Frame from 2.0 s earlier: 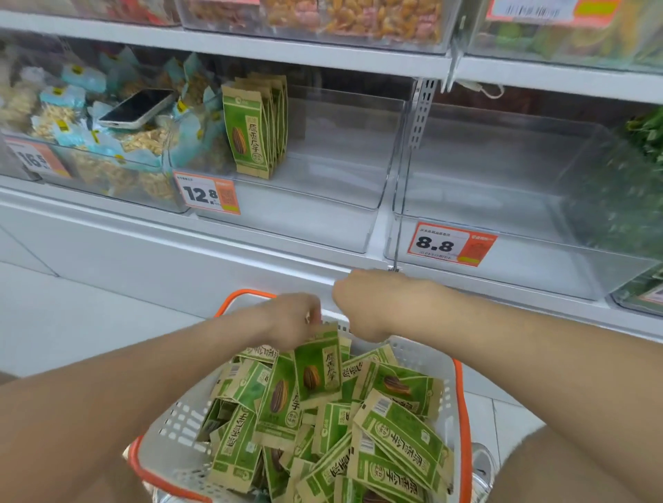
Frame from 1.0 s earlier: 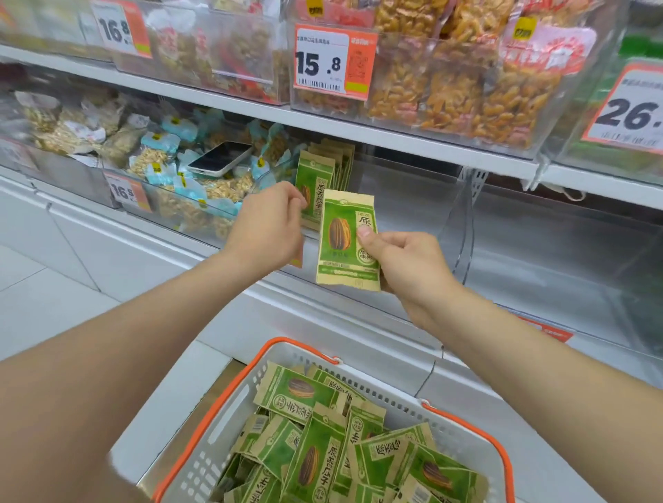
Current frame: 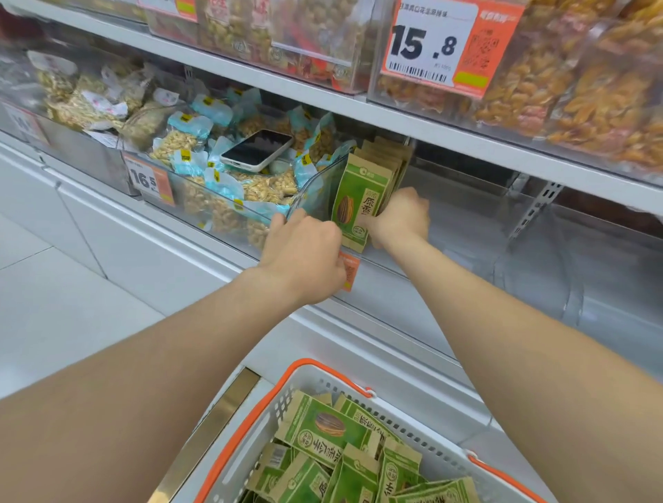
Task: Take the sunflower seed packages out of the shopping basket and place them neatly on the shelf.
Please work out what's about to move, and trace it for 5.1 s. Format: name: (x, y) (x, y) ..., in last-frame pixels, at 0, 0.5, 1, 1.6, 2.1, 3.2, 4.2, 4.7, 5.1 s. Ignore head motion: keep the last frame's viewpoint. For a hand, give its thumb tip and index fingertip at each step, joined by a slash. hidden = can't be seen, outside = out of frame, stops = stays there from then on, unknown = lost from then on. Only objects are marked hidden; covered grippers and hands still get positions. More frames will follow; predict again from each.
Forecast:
green sunflower seed packet: (354, 482) (354, 482) (354, 482) outside (422, 469) (405, 214) (352, 203) (350, 200) (338, 219)
left hand: (331, 252)/(328, 252) (345, 253)/(340, 231) (376, 463)/(347, 458) (369, 482)/(358, 475) (423, 379)/(428, 396) (327, 239)/(332, 248) (359, 272)/(352, 267) (360, 275)/(353, 270) (343, 308)/(338, 299)
right hand: (358, 215)/(389, 204) (377, 219)/(376, 234) (447, 446)/(463, 452) (479, 485)/(480, 490) (464, 419)/(462, 392) (424, 212)/(422, 197) (361, 201)/(379, 213) (361, 210)/(377, 217) (357, 236)/(368, 242)

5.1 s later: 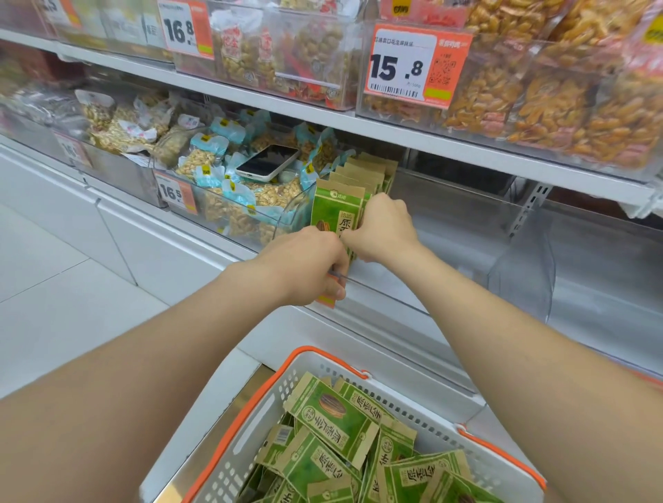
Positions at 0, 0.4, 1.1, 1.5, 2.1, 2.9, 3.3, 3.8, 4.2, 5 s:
green sunflower seed packet: (330, 417) (330, 417) (330, 417) (317, 404) (346, 438) (396, 317) (381, 252) (347, 241) (336, 231) (338, 227)
left hand: (341, 293)/(336, 286) (348, 269)/(335, 258) (379, 486)/(350, 478) (345, 460)/(380, 410) (371, 452)/(369, 424) (413, 278)/(421, 281) (386, 206)/(394, 231) (306, 224)/(312, 197) (302, 234)/(325, 200) (325, 241)/(340, 226)
right hand: (353, 232)/(364, 237) (358, 231)/(375, 244) (463, 467)/(477, 478) (470, 485)/(490, 501) (464, 450)/(482, 468) (450, 317)/(439, 326) (424, 248)/(421, 256) (369, 245)/(380, 248) (345, 236)/(360, 249) (380, 244)/(372, 247)

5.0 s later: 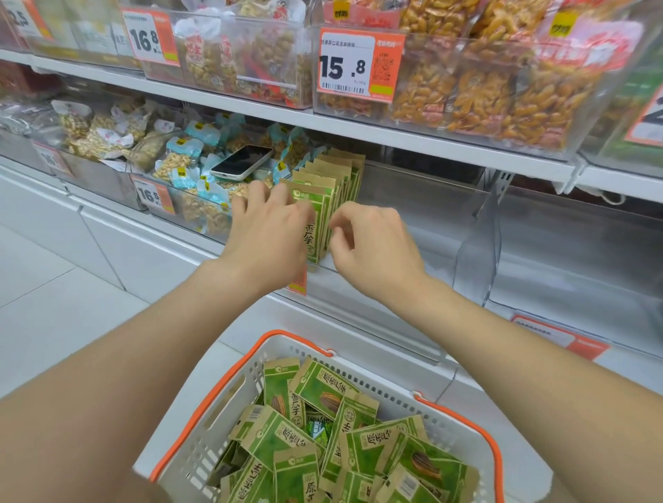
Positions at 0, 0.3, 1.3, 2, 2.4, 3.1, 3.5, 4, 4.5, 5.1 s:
green sunflower seed packet: (407, 487) (407, 487) outside (435, 356) (403, 257) (327, 229) (305, 224) (310, 221) (290, 215) (290, 215)
left hand: (291, 232)/(306, 218) (333, 322)/(350, 323) outside/(431, 500) (417, 322)/(431, 370) (389, 249)/(414, 252) (269, 232)/(270, 199) (271, 234)/(284, 222) (292, 224)/(294, 217) (358, 464)/(343, 449) outside
right hand: (340, 231)/(334, 235) (377, 397)/(404, 402) (463, 432)/(488, 447) (440, 271)/(447, 244) (417, 248)/(413, 264) (337, 233)/(345, 228) (302, 237)/(322, 246) (335, 239)/(336, 247) (410, 462)/(426, 465) (456, 495)/(474, 497)

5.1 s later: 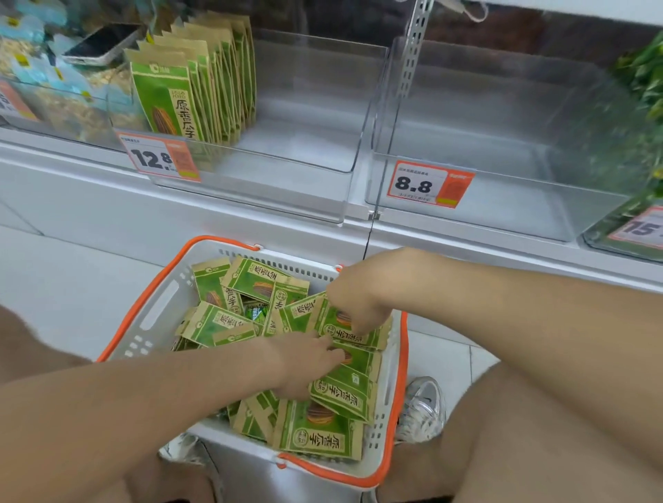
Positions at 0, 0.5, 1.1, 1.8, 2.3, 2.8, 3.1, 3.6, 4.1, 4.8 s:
green sunflower seed packet: (340, 390) (346, 335) (268, 193) (205, 83) (182, 92) (162, 103) (161, 102) (153, 106) stops
green sunflower seed packet: (261, 413) (261, 413) (261, 413) (261, 413) (261, 413) (261, 413) (261, 413) (261, 413) (308, 377) (298, 291)
left hand: (305, 394)/(335, 359) (320, 307)/(315, 327) (279, 156)/(287, 184) (170, 47)/(212, 76) (113, 80)/(130, 46) (124, 99)/(129, 78) (127, 102)/(135, 80) (231, 296)/(221, 284) (285, 384)/(278, 387) (294, 275)/(299, 293)
right hand: (354, 319)/(363, 314) (334, 301)/(362, 294) (257, 163)/(276, 156) (230, 70)/(237, 84) (206, 98)/(218, 96) (177, 123)/(196, 131) (199, 128)/(223, 149) (269, 282)/(296, 269) (325, 318)/(333, 309) (333, 329)/(337, 286)

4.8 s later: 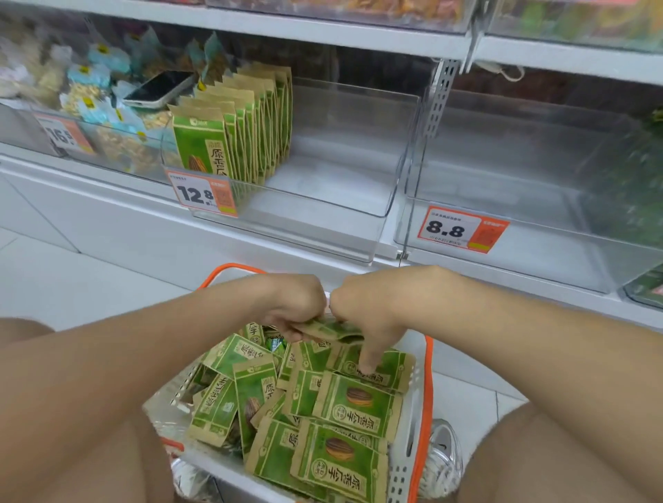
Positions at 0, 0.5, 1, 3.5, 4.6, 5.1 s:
green sunflower seed packet: (327, 331) (283, 246) (258, 137) (187, 145) stops
green sunflower seed packet: (340, 462) (340, 462) hidden (346, 454) (285, 130) (271, 126)
left hand: (320, 310)/(323, 328) (293, 159)/(285, 220) (188, 96)/(204, 112) (313, 420)/(327, 412) (226, 163)/(213, 140) (297, 173)/(255, 102)
right hand: (360, 373)/(366, 328) (291, 220)/(301, 199) (272, 121)/(288, 106) (368, 363)/(374, 359) (281, 156)/(303, 140) (296, 115)/(288, 132)

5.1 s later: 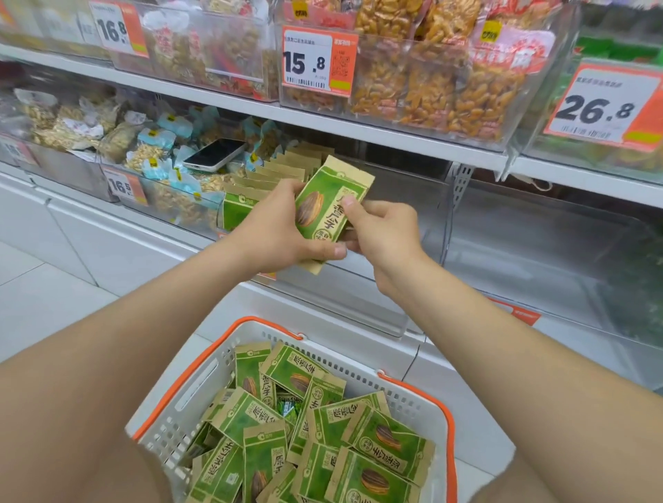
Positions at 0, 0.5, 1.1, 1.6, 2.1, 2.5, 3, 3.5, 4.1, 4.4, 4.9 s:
green sunflower seed packet: (327, 211) (338, 191) (346, 182) (341, 188) (343, 186) (343, 186) (343, 186) (343, 186) (343, 186) (343, 186) hidden
green sunflower seed packet: (373, 482) (373, 482) (373, 482) (373, 482) (373, 482) (373, 482) (369, 490) (373, 450) (325, 323) (342, 272) (338, 215)
left hand: (348, 255)/(313, 188) (327, 188)/(306, 170) (276, 226)/(259, 158) (299, 214)/(278, 159) (323, 223)/(307, 227) (319, 397)/(298, 386) (330, 471)/(342, 449) (364, 418)/(361, 426) (309, 282)/(305, 290) (330, 288)/(339, 292) (323, 198)/(317, 220)
right hand: (348, 202)/(338, 214) (350, 186)/(338, 194) (368, 188)/(364, 183) (345, 200)/(366, 200) (333, 188)/(332, 196) (323, 298)/(333, 297) (377, 419)/(388, 407) (396, 405)/(401, 405) (341, 342)/(353, 320) (349, 251)/(374, 209) (353, 206)/(352, 222)

